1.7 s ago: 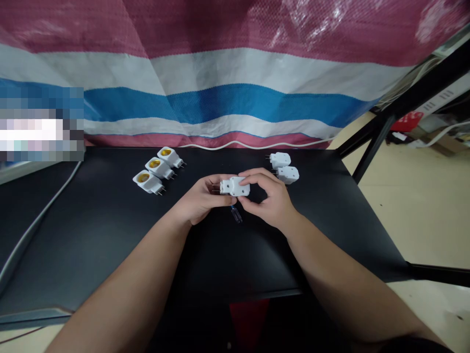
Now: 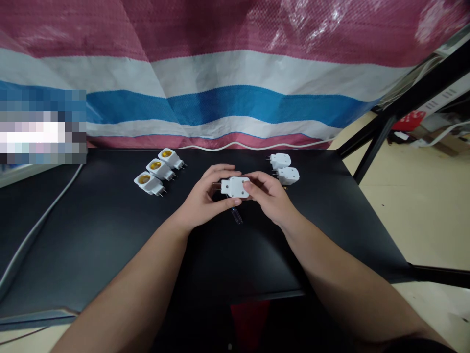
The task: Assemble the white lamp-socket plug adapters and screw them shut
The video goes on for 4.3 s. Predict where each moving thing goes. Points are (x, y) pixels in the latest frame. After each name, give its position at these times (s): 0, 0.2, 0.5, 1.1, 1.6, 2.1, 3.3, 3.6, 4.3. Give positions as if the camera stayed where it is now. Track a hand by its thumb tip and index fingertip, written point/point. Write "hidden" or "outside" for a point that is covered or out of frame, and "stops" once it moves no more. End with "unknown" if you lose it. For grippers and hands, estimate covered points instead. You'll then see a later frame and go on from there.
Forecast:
white lamp-socket plug adapter: (236, 187) (228, 181) (204, 175) (207, 184) (206, 185) (213, 188) stops
small blue-handled screwdriver: (236, 214) (236, 214) (233, 206) (248, 179) (249, 184) stops
left hand: (242, 206)/(240, 176) (233, 186)/(233, 169) (210, 170)/(210, 165) (211, 162)/(216, 172) (212, 165)/(220, 173) (230, 182)/(224, 182) stops
right hand: (240, 185)/(239, 180) (240, 182)/(236, 191) (231, 217)/(229, 207) (251, 180)/(243, 179) (245, 188)/(246, 185) (250, 180)/(251, 180) (247, 185)/(250, 183) (250, 176)/(255, 191) (250, 178)/(254, 189)

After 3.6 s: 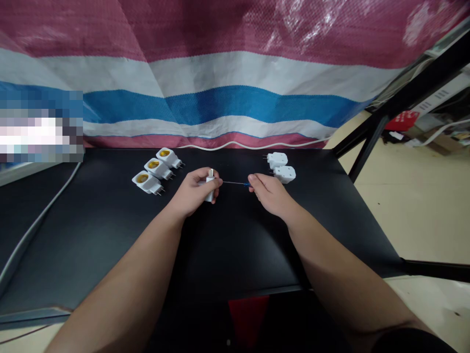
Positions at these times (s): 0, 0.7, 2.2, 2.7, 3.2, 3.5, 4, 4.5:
left hand: (226, 181)/(219, 181) (224, 180)/(218, 182) (223, 179)/(217, 181) (226, 181)/(218, 181) (218, 177)/(214, 169) (213, 170)/(207, 171) (220, 174)/(211, 173) (226, 183)/(219, 176)
right hand: (247, 175)/(252, 190) (248, 176)/(252, 188) (249, 176)/(249, 185) (245, 178)/(246, 183) (246, 183)/(248, 180) (245, 185)/(247, 181) (245, 187)/(247, 184) (245, 180)/(251, 187)

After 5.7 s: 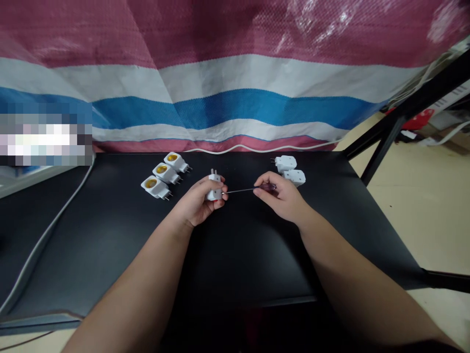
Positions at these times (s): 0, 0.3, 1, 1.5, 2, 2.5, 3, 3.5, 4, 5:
left hand: (224, 185)/(223, 180) (228, 188)/(224, 181) (231, 191)/(225, 183) (231, 192)/(226, 184) (232, 191)/(226, 183) (231, 191)/(225, 183) (231, 192)/(226, 183) (232, 191)/(225, 183) (230, 191)/(225, 183) (223, 178)/(222, 181)
right hand: (254, 190)/(256, 189) (253, 187)/(259, 196) (252, 195)/(256, 193) (251, 194)/(258, 197) (252, 189)/(258, 199) (252, 189)/(258, 199) (250, 196)/(254, 193) (251, 192)/(259, 200) (251, 189)/(258, 203) (249, 195)/(251, 194)

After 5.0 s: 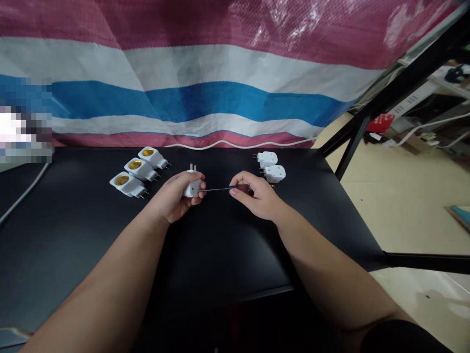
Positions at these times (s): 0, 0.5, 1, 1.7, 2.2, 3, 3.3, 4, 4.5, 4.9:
white lamp-socket plug adapter: (192, 184) (193, 184) (193, 184) (194, 183) (193, 182) (193, 182) (193, 183) (195, 186) (172, 174) (156, 197)
small blue-handled screwdriver: (233, 188) (233, 186) (234, 188) (231, 189) (232, 186) (231, 189) (232, 188) (235, 194) (235, 193) (229, 203)
left hand: (203, 174)/(202, 177) (208, 177)/(203, 179) (212, 179)/(204, 180) (207, 166)/(195, 177) (207, 167)/(196, 178) (207, 168)/(196, 178) (206, 167)/(195, 177) (197, 163)/(194, 175) (182, 170)/(157, 159) (166, 194)/(152, 184)
right hand: (230, 191)/(232, 190) (229, 191)/(232, 189) (230, 190)/(235, 189) (228, 189)/(234, 194) (228, 193)/(232, 189) (229, 186)/(236, 196) (228, 191)/(234, 193) (230, 184)/(236, 199) (228, 191)/(230, 192) (226, 203)/(227, 203)

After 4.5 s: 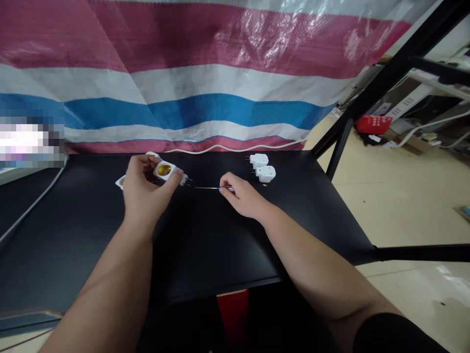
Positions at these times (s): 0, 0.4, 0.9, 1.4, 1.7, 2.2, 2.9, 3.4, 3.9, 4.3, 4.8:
white lamp-socket plug adapter: (169, 174) (156, 196) stops
small blue-handled screwdriver: (222, 188) (219, 199) (215, 203) stops
white lamp-socket plug adapter: (266, 174) (266, 174) (263, 174) (261, 174) (236, 175) (214, 188) (217, 189) (217, 190) (215, 189) (213, 188) (206, 181)
left hand: (179, 171)/(156, 162) (165, 194)/(153, 186) (207, 169)/(206, 168) (213, 187)/(213, 187) (220, 191)/(218, 179) (219, 197)/(220, 179) (223, 201)/(220, 184) (222, 203)/(221, 185) (221, 203)/(222, 184) (221, 199)/(216, 182) (217, 188)/(207, 175)
right hand: (221, 189)/(223, 191) (220, 202)/(220, 201) (266, 169)/(262, 167) (257, 180)/(262, 173) (237, 182)/(242, 166) (216, 198)/(219, 181) (221, 202)/(221, 184) (222, 204)/(222, 186) (224, 201)/(223, 183) (225, 192)/(229, 176) (232, 196)/(235, 191)

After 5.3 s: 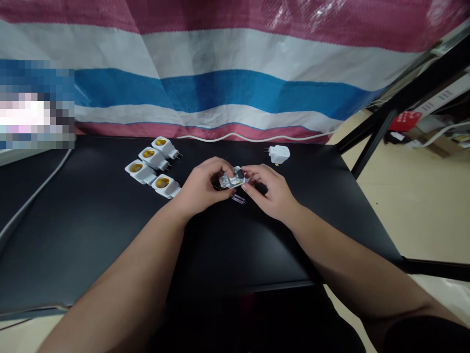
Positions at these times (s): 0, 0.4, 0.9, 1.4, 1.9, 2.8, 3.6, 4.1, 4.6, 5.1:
white lamp-socket plug adapter: (231, 178) (240, 179) (240, 184) (236, 177) (236, 180) (220, 165) (220, 167) (227, 171) (237, 179) (241, 182)
small brass contact: hidden hidden hidden hidden hidden hidden (281, 182) (266, 186) (248, 186) (249, 185)
small metal screw: hidden hidden hidden hidden hidden (250, 199) (239, 197) (239, 197) hidden hidden
left hand: (235, 190)/(233, 179) (240, 193)/(237, 165) (242, 200)/(245, 176) (241, 193)/(239, 167) (243, 197)/(241, 171) (227, 177)/(224, 153) (226, 178)/(222, 155) (234, 180)/(230, 160) (241, 192)/(241, 168) (245, 200)/(248, 171)
right hand: (244, 186)/(241, 171) (251, 182)/(244, 171) (247, 186)/(242, 180) (246, 186)/(248, 187) (246, 186)/(244, 183) (259, 196)/(257, 198) (289, 186)/(282, 184) (270, 189)/(269, 190) (255, 185)/(248, 188) (253, 184)/(251, 186)

